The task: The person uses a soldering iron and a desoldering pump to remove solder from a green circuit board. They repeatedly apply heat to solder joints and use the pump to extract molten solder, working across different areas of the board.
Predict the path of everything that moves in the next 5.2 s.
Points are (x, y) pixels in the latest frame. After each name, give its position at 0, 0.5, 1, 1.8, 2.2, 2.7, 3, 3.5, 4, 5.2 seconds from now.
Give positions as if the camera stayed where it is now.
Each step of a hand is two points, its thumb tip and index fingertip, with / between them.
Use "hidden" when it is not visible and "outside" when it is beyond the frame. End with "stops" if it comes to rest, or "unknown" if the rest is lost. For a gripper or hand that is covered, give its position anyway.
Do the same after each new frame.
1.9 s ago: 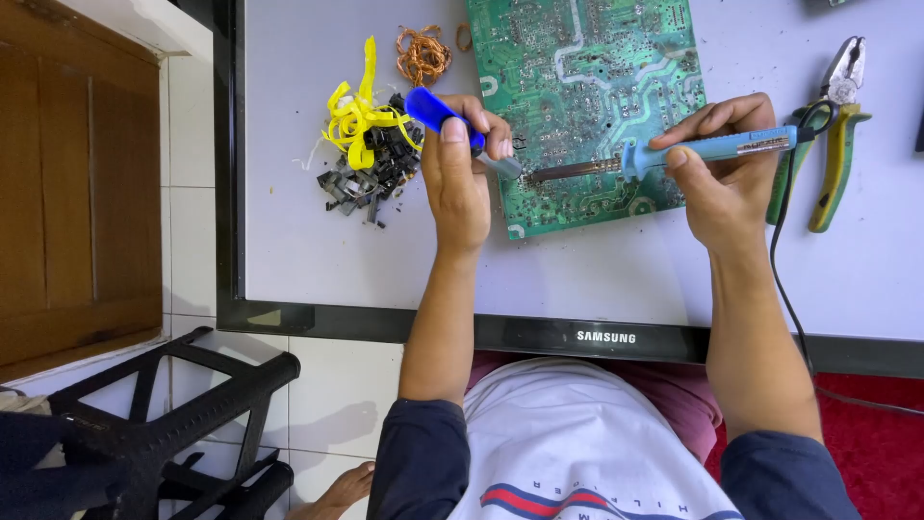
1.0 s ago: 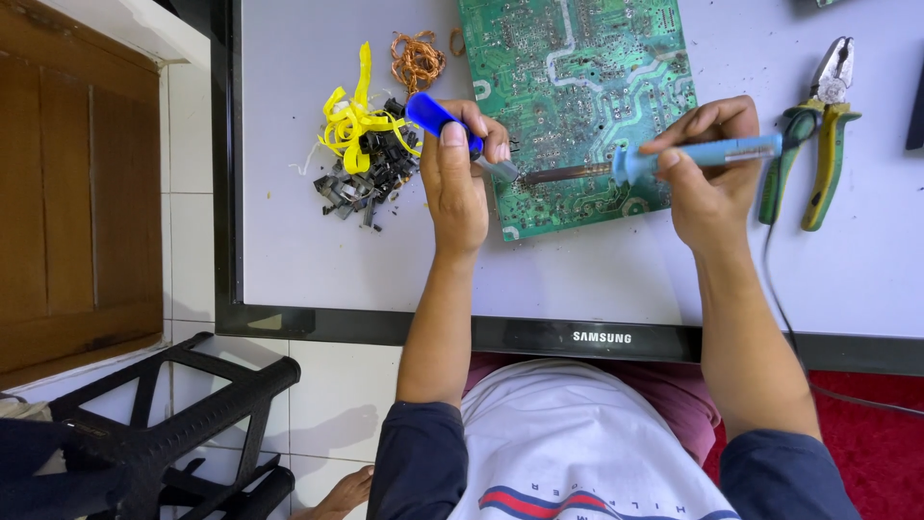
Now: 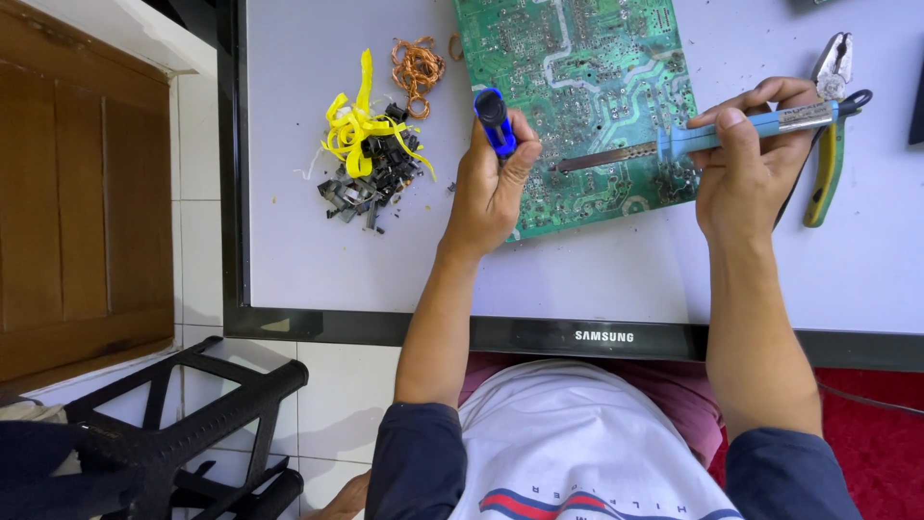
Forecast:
light blue soldering iron: (693, 140) (654, 148) (652, 149) (648, 162) (648, 170) (657, 161) (669, 159) (667, 145) (655, 151) (661, 153)
blue and silver desoldering pump: (500, 133) (450, 143) (469, 128) (444, 127) (432, 139) (457, 142) (469, 139) (463, 135) (446, 162) (443, 131)
left hand: (531, 145)/(530, 140) (411, 164)/(474, 160) (477, 127)/(502, 134) (438, 122)/(471, 129) (425, 131)/(455, 138) (455, 135)/(484, 142) (469, 135)/(499, 143) (501, 134)/(497, 126) (401, 172)/(467, 181) (436, 125)/(470, 135)
right hand: (726, 106)/(759, 100) (681, 122)/(710, 115) (674, 123)/(710, 113) (652, 155)/(698, 131) (659, 166)/(688, 139) (671, 143)/(701, 126) (691, 130)/(724, 116) (697, 118)/(724, 111) (673, 132)/(701, 114) (695, 116)/(699, 129)

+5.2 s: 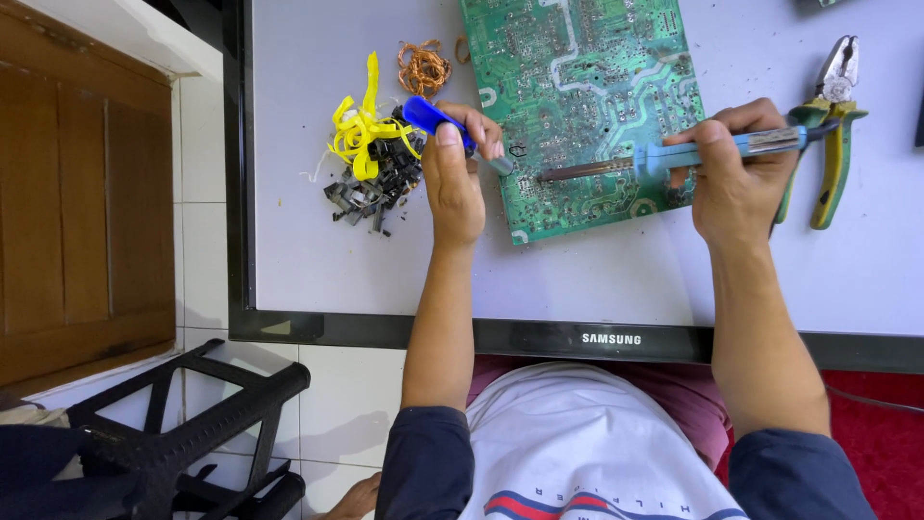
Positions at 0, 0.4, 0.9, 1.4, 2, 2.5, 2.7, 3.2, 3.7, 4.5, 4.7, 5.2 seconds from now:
left hand: (450, 128)/(483, 139) (441, 131)/(474, 135) (443, 127)/(444, 94) (453, 127)/(469, 111) (443, 127)/(463, 91) (442, 127)/(463, 95) (451, 127)/(466, 104) (469, 126)/(471, 109) stops

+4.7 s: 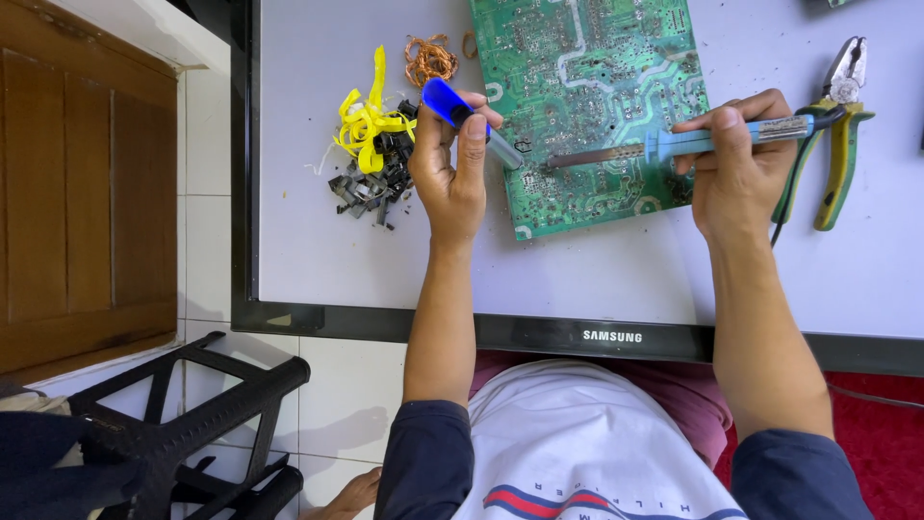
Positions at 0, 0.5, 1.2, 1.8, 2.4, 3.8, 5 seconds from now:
blue and silver desoldering pump: (474, 123) (473, 123) (476, 124) (476, 123) (472, 118) (476, 119) (500, 122)
left hand: (475, 120)/(479, 106) (475, 121)/(479, 106) (477, 122)/(481, 107) (494, 120)/(485, 105) (494, 120)/(483, 96) (501, 122)/(485, 97) (529, 134)/(517, 112)
right hand: (725, 107)/(725, 122) (716, 107)/(718, 123) (709, 108)/(710, 125) (712, 107)/(714, 126) (713, 108)/(715, 125) (697, 125)/(703, 122) (737, 99)/(744, 101)

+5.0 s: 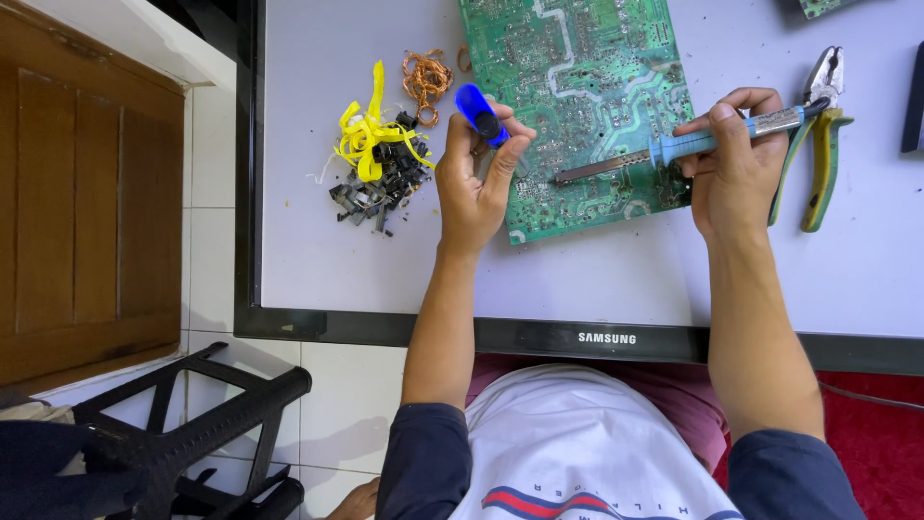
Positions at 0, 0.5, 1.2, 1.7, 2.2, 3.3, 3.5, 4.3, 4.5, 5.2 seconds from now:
light blue soldering iron: (683, 146) (658, 149) (651, 147) (650, 155) (650, 156) (665, 147) (666, 148) (693, 130) (695, 106) (696, 107)
blue and silver desoldering pump: (491, 129) (456, 126) (465, 145) (461, 136) (439, 127) (462, 133) (469, 134) (423, 138) (430, 145) (460, 138)
left hand: (518, 140)/(507, 119) (477, 126)/(473, 111) (469, 145)/(490, 152) (461, 135)/(484, 136) (464, 133)/(451, 101) (488, 143)/(484, 112) (496, 143)/(495, 116) (444, 122)/(436, 111) (446, 117)/(436, 95) (485, 120)/(471, 89)
right hand: (719, 105)/(727, 107) (700, 108)/(700, 113) (676, 129)/(697, 115) (664, 145)/(689, 122) (661, 146)/(685, 123) (684, 128)/(706, 107) (682, 129)/(704, 108) (735, 92)/(743, 99) stops

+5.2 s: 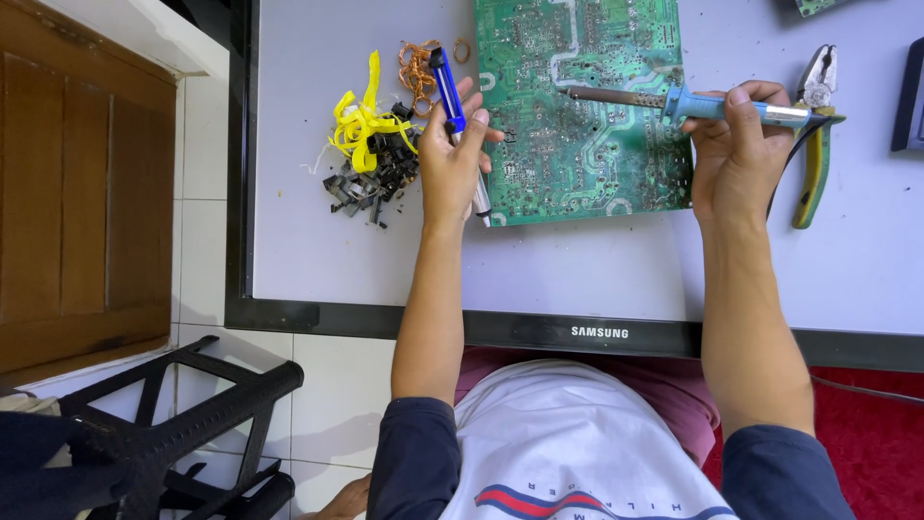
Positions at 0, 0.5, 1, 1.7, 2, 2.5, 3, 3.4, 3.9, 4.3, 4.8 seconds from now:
light blue soldering iron: (693, 105) (689, 120) (666, 141) (660, 144) (661, 142) (664, 138) (671, 136) (667, 141) (654, 147) stops
blue and silver desoldering pump: (458, 133) (434, 123) (455, 142) (484, 128) (473, 133) (452, 134) (454, 135) (456, 135) (455, 135) (441, 136) (458, 142)
left hand: (483, 115)/(469, 84) (451, 104)/(446, 82) (414, 157)/(483, 159) (487, 125)/(514, 125) (470, 129)/(502, 136) (444, 128)/(477, 133) (447, 128)/(478, 133) (451, 127)/(481, 134) (448, 130)/(478, 134) (429, 131)/(463, 135) (451, 135)/(481, 138)
right hand: (734, 91)/(744, 102) (733, 95)/(743, 100) (703, 111)/(712, 111) (695, 112)/(706, 114) (686, 116)/(705, 110) (692, 109)/(706, 108) (708, 107)/(722, 107) (698, 111)/(711, 111) (682, 117)/(698, 114) stops

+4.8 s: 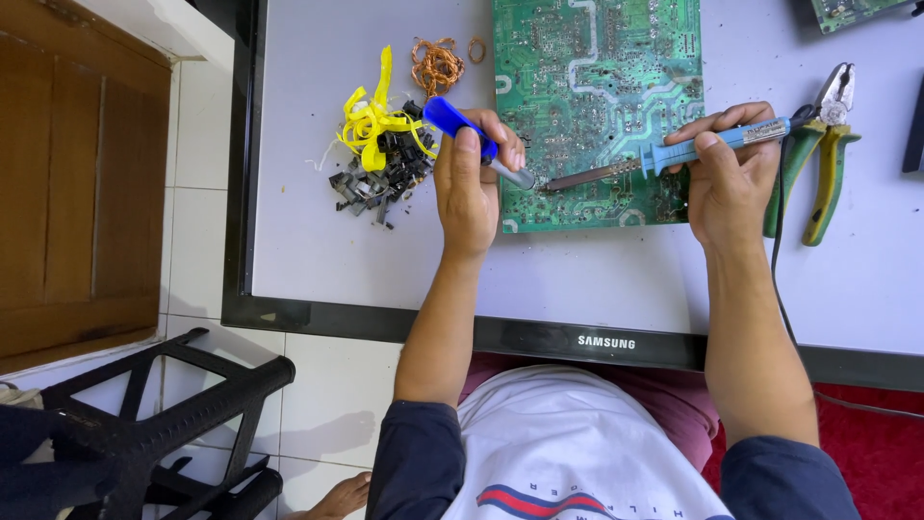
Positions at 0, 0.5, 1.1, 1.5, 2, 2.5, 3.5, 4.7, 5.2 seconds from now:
light blue soldering iron: (673, 155) (671, 154) (698, 148) (703, 148) (662, 158) (657, 160) (657, 156) (667, 153) (656, 158)
blue and silver desoldering pump: (478, 143) (485, 145) (499, 147) (523, 137) (486, 134) (479, 154) (477, 134) (467, 130) (468, 129)
left hand: (471, 136)/(502, 140) (476, 135)/(509, 142) (497, 137)/(526, 144) (547, 148)/(555, 134) (491, 145)/(516, 136) (475, 149)/(502, 176) (474, 131)/(504, 135) (457, 123)/(488, 126) (459, 125)/(489, 125)
right hand: (699, 133)/(723, 124) (701, 144)/(720, 126) (737, 120)/(753, 112) (741, 120)/(759, 113) (696, 130)/(709, 127) (685, 137)/(701, 132) (681, 131)/(701, 133) (697, 125)/(718, 123) (684, 132)/(703, 128)

